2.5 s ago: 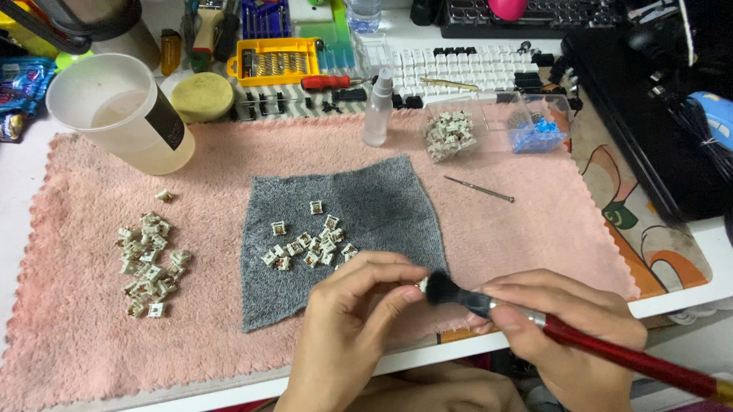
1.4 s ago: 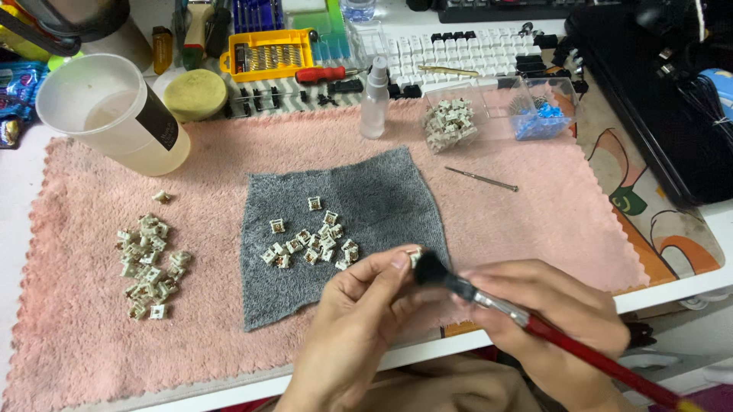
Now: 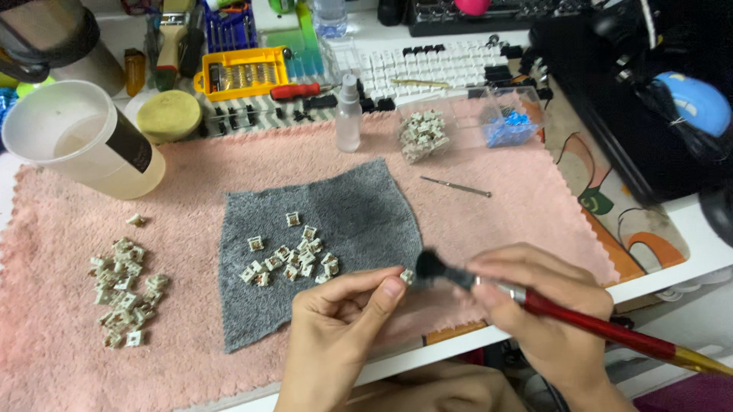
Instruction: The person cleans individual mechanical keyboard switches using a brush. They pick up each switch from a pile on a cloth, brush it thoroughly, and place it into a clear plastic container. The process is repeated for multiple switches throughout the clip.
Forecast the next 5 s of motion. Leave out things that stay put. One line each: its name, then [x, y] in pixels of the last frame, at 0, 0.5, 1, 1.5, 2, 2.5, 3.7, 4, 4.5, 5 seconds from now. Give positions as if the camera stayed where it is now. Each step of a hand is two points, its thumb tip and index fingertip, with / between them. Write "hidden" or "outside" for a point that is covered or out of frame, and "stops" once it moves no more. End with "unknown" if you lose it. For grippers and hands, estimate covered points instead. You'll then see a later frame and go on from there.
red-handled brush: [561, 315] [572, 281] [554, 263] [559, 262] [559, 288] [558, 315] [525, 338] [536, 319] [531, 308] [546, 319]
white keyboard switch: [408, 276] [428, 260] hidden hidden hidden hidden hidden hidden hidden hidden
white keyboard switch: hidden hidden hidden hidden hidden [371, 271] [392, 300] [399, 298] [401, 294] [392, 285]
left hand: [398, 288]/[404, 273] [424, 273]/[425, 260] [427, 124]/[435, 92] [322, 212]/[324, 205] [317, 232]/[311, 223] [354, 274]/[369, 264] [390, 311]/[396, 287] [394, 310]/[398, 294] [397, 305]/[399, 290] [385, 297]/[391, 277]
right hand: [478, 283]/[469, 273] [495, 244]/[487, 237] [491, 232]/[484, 225] [498, 230]/[494, 223] [496, 248]/[489, 243] [513, 282]/[508, 261] [451, 319]/[444, 308] [454, 300]/[447, 289] [455, 291]/[447, 278] [474, 286]/[469, 275]

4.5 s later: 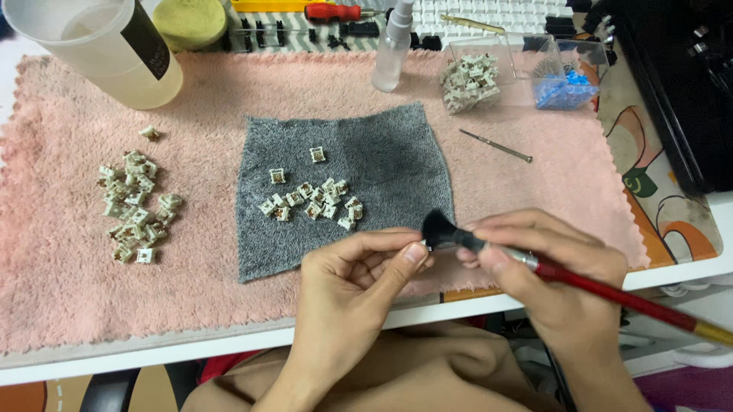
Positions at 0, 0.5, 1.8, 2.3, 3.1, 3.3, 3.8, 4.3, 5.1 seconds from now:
red-handled brush: [567, 277] [584, 289] [586, 311] [563, 326] [565, 338] [559, 318] [545, 339] [533, 341] [537, 342]
white keyboard switch: [425, 246] [418, 235] [412, 238] [418, 235] [414, 252] [414, 253] [413, 242] [416, 239] [418, 238]
left hand: [420, 257]/[423, 242] [410, 246]/[418, 228] [408, 248]/[412, 226] [413, 253]/[425, 231] [406, 252]/[422, 242] [407, 254]/[420, 243] [405, 253]/[425, 238] [405, 249]/[425, 237] [406, 251]/[421, 228]
right hand: [483, 251]/[477, 237] [508, 247]/[502, 236] [521, 264]/[499, 257] [486, 278]/[480, 266] [488, 303]/[480, 281] [489, 264]/[481, 253] [474, 306]/[472, 278] [470, 325]/[467, 280] [477, 311]/[475, 288]

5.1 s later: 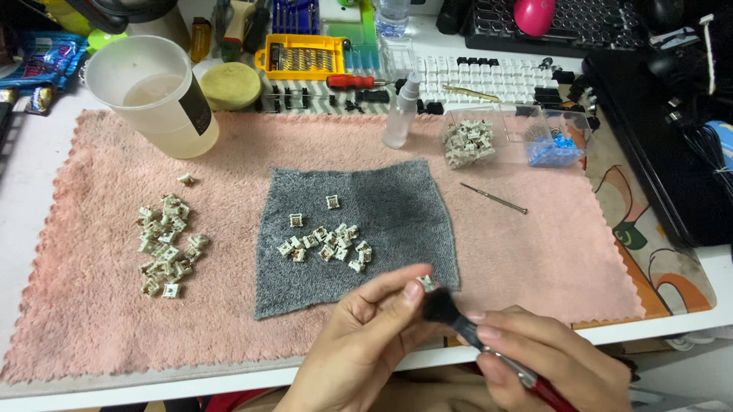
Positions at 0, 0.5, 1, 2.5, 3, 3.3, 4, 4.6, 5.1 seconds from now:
red-handled brush: [538, 386] [554, 343] [514, 319] [555, 308] [594, 310] [607, 324] [579, 344] [587, 318] [581, 311]
white keyboard switch: [426, 283] [418, 282] [461, 285] hidden hidden hidden hidden hidden hidden
white keyboard switch: hidden hidden hidden [377, 217] [414, 258] [418, 275] [433, 307] [439, 296] [437, 291]
left hand: [415, 295]/[429, 273] [410, 290]/[418, 270] [448, 312]/[418, 241] [381, 227]/[378, 219] [407, 277]/[417, 247] [414, 293]/[418, 267] [431, 317]/[439, 300] [440, 304]/[439, 297] [436, 301]/[438, 293]
right hand: [481, 355]/[479, 332] [507, 305]/[494, 282] [450, 327]/[445, 270] [501, 259]/[493, 245] [518, 279]/[515, 251] [530, 310]/[514, 287] [494, 336]/[481, 316] [497, 306]/[486, 290] [495, 303]/[483, 290]

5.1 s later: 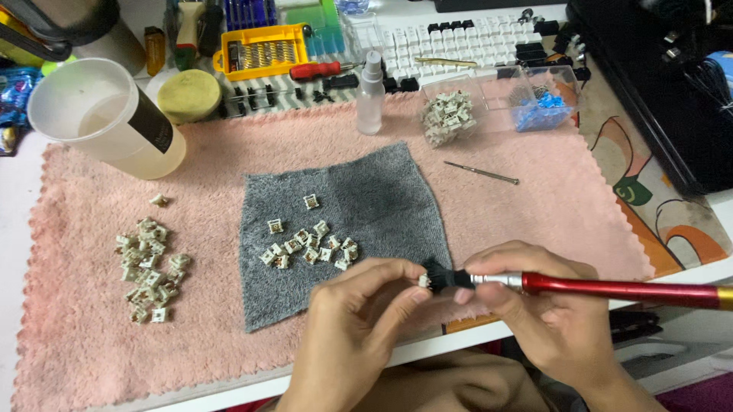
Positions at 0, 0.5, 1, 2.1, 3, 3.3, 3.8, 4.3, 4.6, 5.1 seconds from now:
red-handled brush: [573, 287] [601, 259] [575, 298] [584, 305] [618, 308] [608, 326] [590, 359] [597, 318] [592, 322] [593, 327]
white keyboard switch: [424, 280] [407, 273] [424, 285] [411, 276] [422, 288] [415, 281] [415, 274] [416, 274] [411, 267] [410, 270]
left hand: [423, 291]/[426, 282] [401, 285]/[411, 262] [419, 296]/[433, 275] [403, 278]/[414, 266] [418, 296]/[425, 281] [415, 290]/[425, 273] [409, 287]/[419, 270] [412, 285]/[425, 269] [403, 278]/[419, 263] [401, 280]/[415, 267]
right hand: [482, 288]/[470, 275] [538, 235]/[519, 239] [505, 301]/[490, 277] [490, 297]/[475, 273] [521, 309]/[497, 283] [520, 326]/[494, 294] [494, 355]/[477, 310] [512, 319]/[494, 288] [497, 319]/[487, 281] [504, 327]/[491, 294]

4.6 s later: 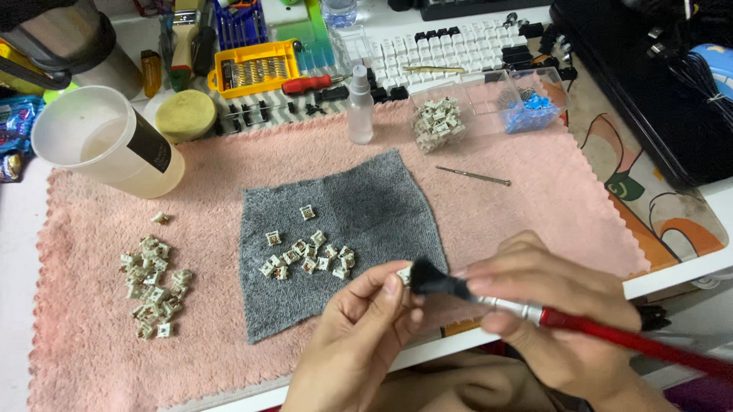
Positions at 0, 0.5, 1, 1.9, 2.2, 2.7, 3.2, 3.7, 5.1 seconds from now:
red-handled brush: [573, 323] [574, 328] [581, 312] [586, 256] [505, 252] [519, 111] [539, 132] [534, 242] [523, 324]
white keyboard switch: [404, 276] [403, 280] [417, 289] [414, 277] [441, 275] hidden hidden hidden hidden
left hand: [397, 288]/[412, 272] [394, 290]/[407, 276] [412, 302]/[412, 290] [409, 284]/[407, 278] [428, 282]/[407, 272] [380, 259]/[376, 273] [345, 284]/[315, 250] [343, 270]/[336, 265] [394, 297]/[379, 249]
right hand: [483, 324]/[473, 287] [490, 332]/[478, 300] [496, 319]/[477, 296] [498, 269]/[486, 287] [458, 286]/[433, 262] [474, 138]/[481, 176] [489, 150]/[479, 167] [461, 246]/[451, 229] [477, 303]/[457, 293]

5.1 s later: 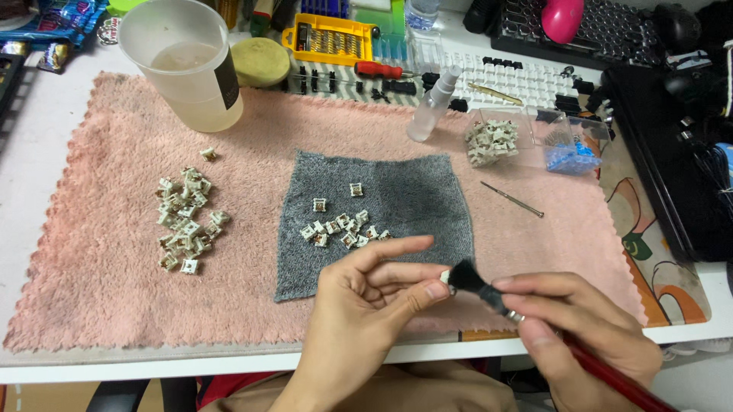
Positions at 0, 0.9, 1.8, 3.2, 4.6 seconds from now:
red-handled brush: [567, 343] [565, 337] [591, 345] [577, 349] [597, 348]
white keyboard switch: [447, 278] hidden [441, 273] [442, 274] [449, 309]
left hand: [443, 291]/[432, 243] [440, 284]/[409, 216] [434, 285]/[436, 259] [432, 285]/[441, 265] [447, 321]/[454, 298]
right hand: [521, 315]/[502, 302] [509, 314]/[492, 297] [544, 342]/[534, 287] [503, 317]/[508, 299] [515, 318]/[512, 307]

